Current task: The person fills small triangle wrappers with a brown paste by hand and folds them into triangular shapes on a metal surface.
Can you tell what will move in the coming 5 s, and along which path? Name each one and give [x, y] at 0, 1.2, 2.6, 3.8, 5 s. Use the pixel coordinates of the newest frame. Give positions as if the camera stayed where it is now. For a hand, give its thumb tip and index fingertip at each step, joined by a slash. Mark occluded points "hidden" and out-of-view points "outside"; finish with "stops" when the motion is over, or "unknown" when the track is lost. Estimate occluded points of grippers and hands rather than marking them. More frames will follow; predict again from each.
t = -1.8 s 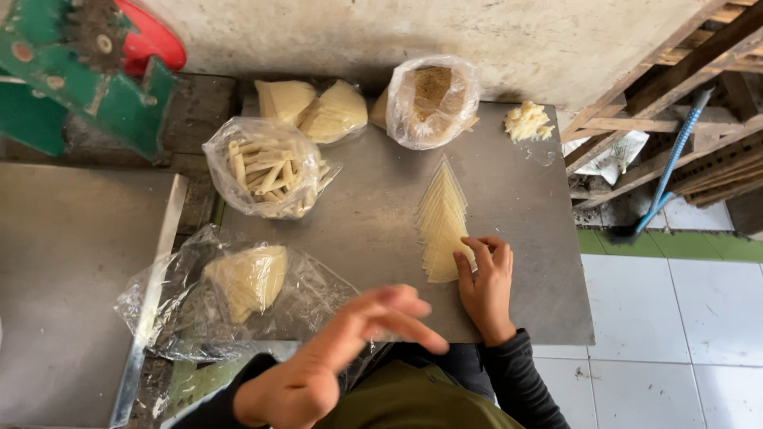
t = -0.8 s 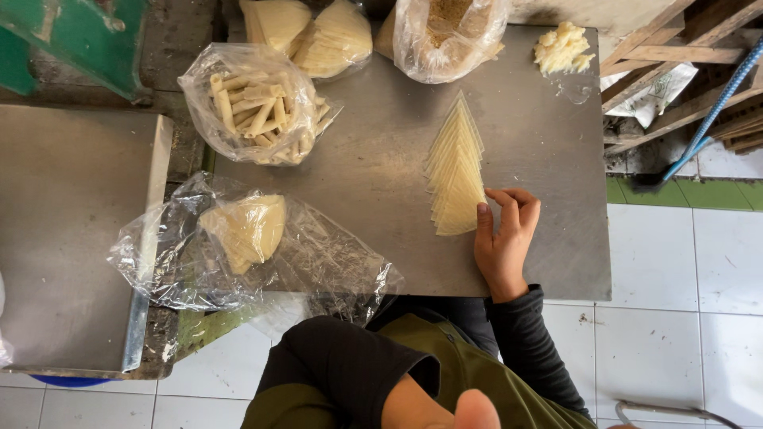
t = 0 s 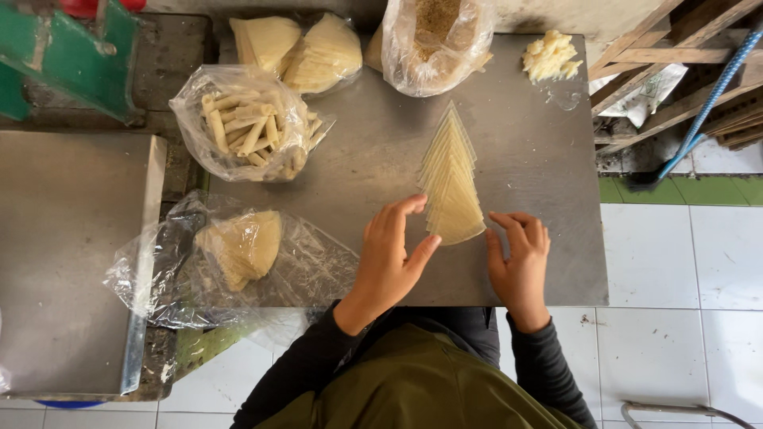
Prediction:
left hand: [440, 234]/[421, 192] [450, 190]/[427, 138] [458, 211]/[421, 149] unknown
right hand: [491, 232]/[493, 215] [576, 104]/[560, 75] [499, 174]/[445, 171] [480, 125]/[438, 117] [517, 140]/[480, 124]

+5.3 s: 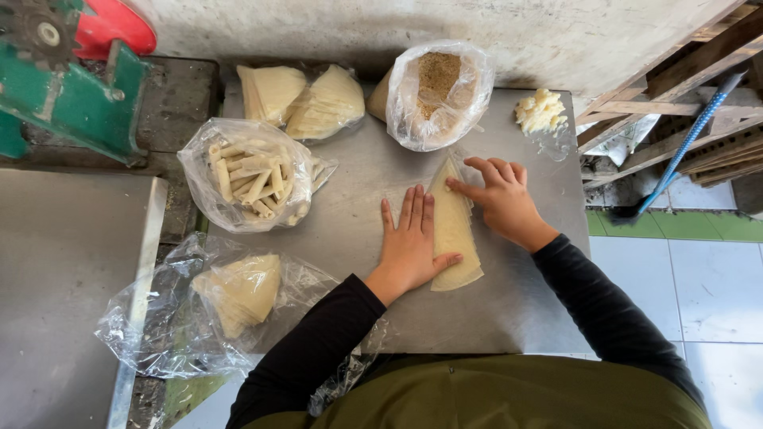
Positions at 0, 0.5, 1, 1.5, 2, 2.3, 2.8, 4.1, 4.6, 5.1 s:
left hand: [461, 259]/[424, 195] [462, 260]/[426, 196] [462, 257]/[426, 193] [461, 257]/[426, 195] [460, 258]/[425, 195] [460, 258]/[425, 196] [460, 258]/[425, 195] [449, 283]/[424, 197] [449, 292]/[438, 224] [436, 290]/[444, 261]
right hand: [488, 197]/[450, 183] [483, 195]/[445, 186] [498, 171]/[450, 151] [495, 169]/[446, 158] [501, 175]/[451, 174] [488, 165]/[443, 163] [487, 163]/[447, 154] [500, 286]/[464, 264] [503, 189]/[519, 162] [447, 303]/[454, 264]

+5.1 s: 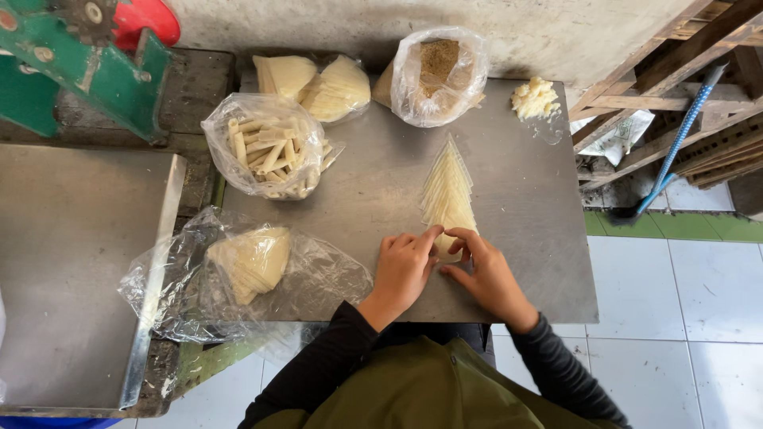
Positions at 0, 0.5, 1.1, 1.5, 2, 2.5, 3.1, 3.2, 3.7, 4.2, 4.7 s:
thin triangular pastry wrapper: [451, 236] [455, 242] [456, 233] [460, 232] [465, 243] [432, 185] [389, 205] stops
left hand: [433, 258]/[440, 228] [442, 263]/[438, 226] [449, 249]/[437, 217] [445, 244]/[428, 213] [455, 251]/[430, 209] [410, 181]/[381, 139] [367, 213]/[358, 177] [366, 213]/[357, 177] [369, 219]/[357, 187] [371, 225]/[356, 191] [372, 224]/[357, 192]
right hand: [444, 269]/[450, 232] [526, 241]/[474, 232] [508, 250]/[457, 234] [505, 256]/[456, 239] [473, 276]/[488, 248] [464, 189]/[461, 167] [435, 226]/[395, 208] [430, 228]/[393, 211] [459, 163]/[463, 143] [457, 64]/[454, 58] [464, 46]/[458, 45]

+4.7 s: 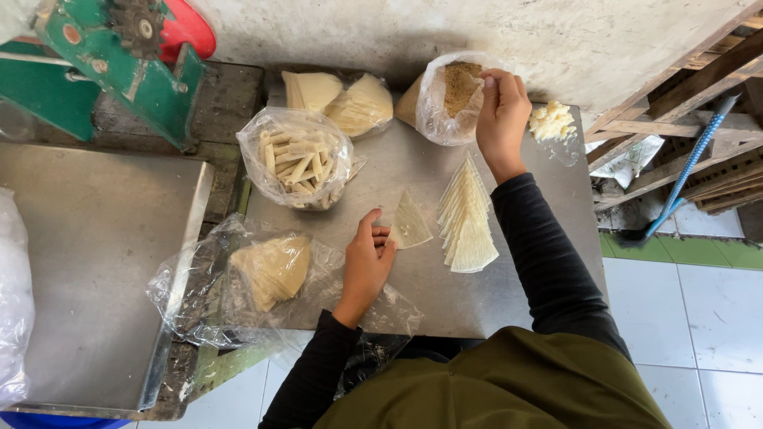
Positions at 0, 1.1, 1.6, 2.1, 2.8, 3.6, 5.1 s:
small clear plastic spoon: [473, 81] [489, 96] [430, 212] [419, 223] [453, 211] hidden hidden
right hand: [492, 76]/[485, 75] [533, 100]/[519, 98] [469, 203]/[454, 203] [449, 216]/[436, 215] [481, 206]/[469, 204] [435, 239]/[435, 227] [426, 242]/[428, 229]

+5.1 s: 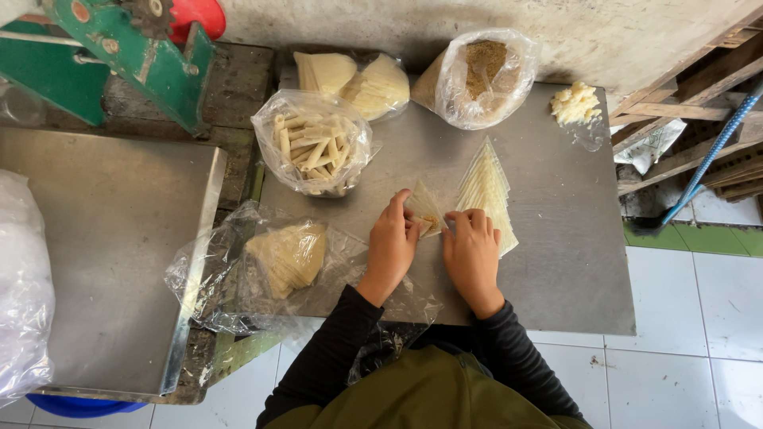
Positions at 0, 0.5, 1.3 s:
right hand: [446, 230]/[449, 216] [446, 228]/[446, 222] [435, 232]/[423, 219]

